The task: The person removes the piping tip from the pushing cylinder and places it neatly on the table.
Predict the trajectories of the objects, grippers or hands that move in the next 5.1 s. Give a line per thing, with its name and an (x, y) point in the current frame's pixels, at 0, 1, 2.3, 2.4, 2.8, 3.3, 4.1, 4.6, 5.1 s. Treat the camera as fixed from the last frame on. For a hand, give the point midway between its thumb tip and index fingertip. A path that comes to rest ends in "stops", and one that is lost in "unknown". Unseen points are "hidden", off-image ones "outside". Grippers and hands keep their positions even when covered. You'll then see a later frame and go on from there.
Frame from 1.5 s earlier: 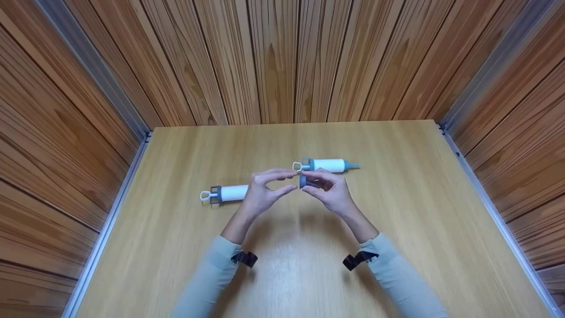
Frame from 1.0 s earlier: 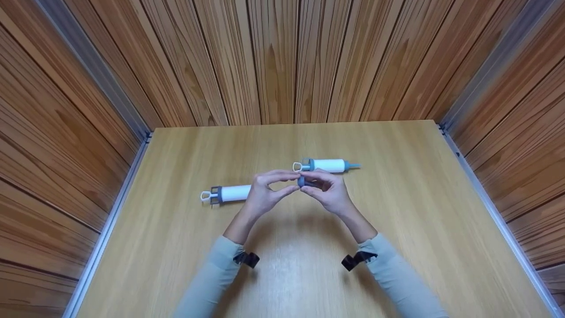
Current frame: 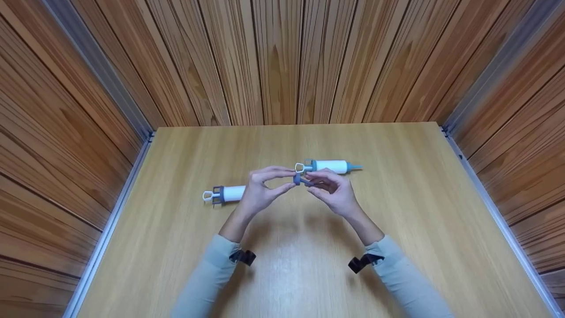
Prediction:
gray coupler ring: (297, 179) (298, 181) (300, 182) (301, 182) (303, 182) (304, 182) (307, 183) (322, 182) (336, 179)
right hand: (313, 183) (312, 186) (311, 182) (310, 183) (309, 184) (309, 185) (312, 184) (327, 183) (341, 181)

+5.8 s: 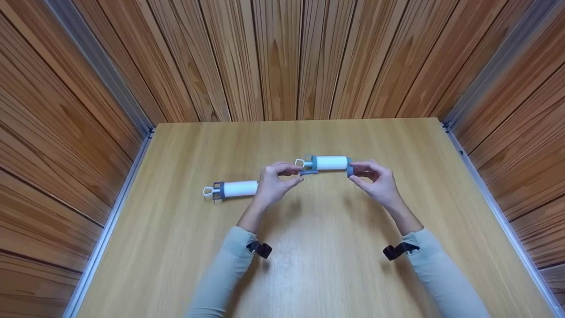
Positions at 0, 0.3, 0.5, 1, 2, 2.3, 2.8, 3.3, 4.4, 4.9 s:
gray piping tip: (308, 173) (307, 174) (308, 175) (310, 182) (305, 188) stops
gray coupler ring: (350, 171) (353, 174) (355, 176) (358, 182) (356, 186) stops
left hand: (306, 174) (306, 174) (307, 176) (308, 182) (305, 189) (305, 189) (305, 189) (306, 181) (322, 161) (326, 168)
right hand: (356, 172) (358, 175) (361, 176) (363, 182) (360, 186) (360, 186) (360, 186) (361, 182) (358, 178) (361, 175)

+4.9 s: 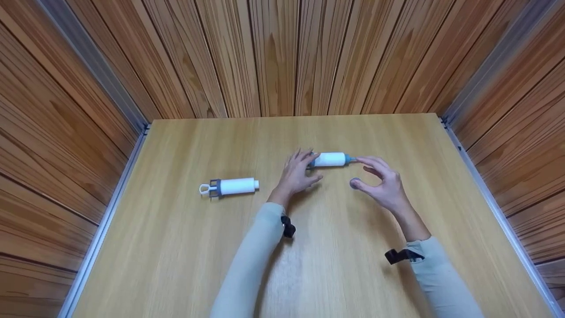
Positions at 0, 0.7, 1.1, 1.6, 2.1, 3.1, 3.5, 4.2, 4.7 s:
white and teal piping syringe: (329, 159) (321, 159) (320, 158) (317, 159) (312, 154) (295, 152) (290, 151) (287, 152) (291, 156)
left hand: (324, 164) (313, 165) (312, 163) (307, 163) (302, 159) (284, 158) (277, 158) (271, 159) (274, 163)
right hand: (359, 172) (362, 170) (361, 169) (364, 167) (366, 163) (359, 153) (355, 154) (352, 162) (348, 164)

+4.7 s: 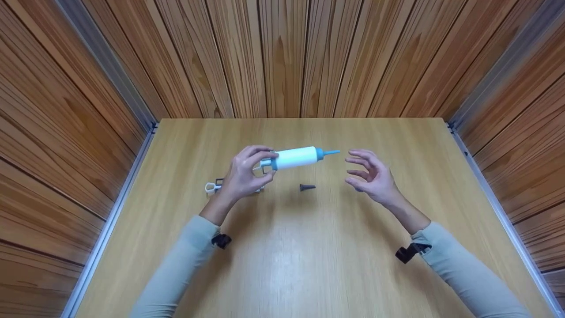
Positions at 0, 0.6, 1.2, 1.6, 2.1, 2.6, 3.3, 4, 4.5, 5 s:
white and teal piping syringe: (297, 157) (306, 163) (312, 169) (312, 170) (311, 170) (308, 172) (306, 174) stops
left hand: (280, 164) (289, 169) (295, 174) (297, 175) (297, 174) (299, 176) (298, 178) stops
right hand: (353, 167) (347, 168) (340, 171) (341, 172) (340, 172) (337, 172) (335, 175) stops

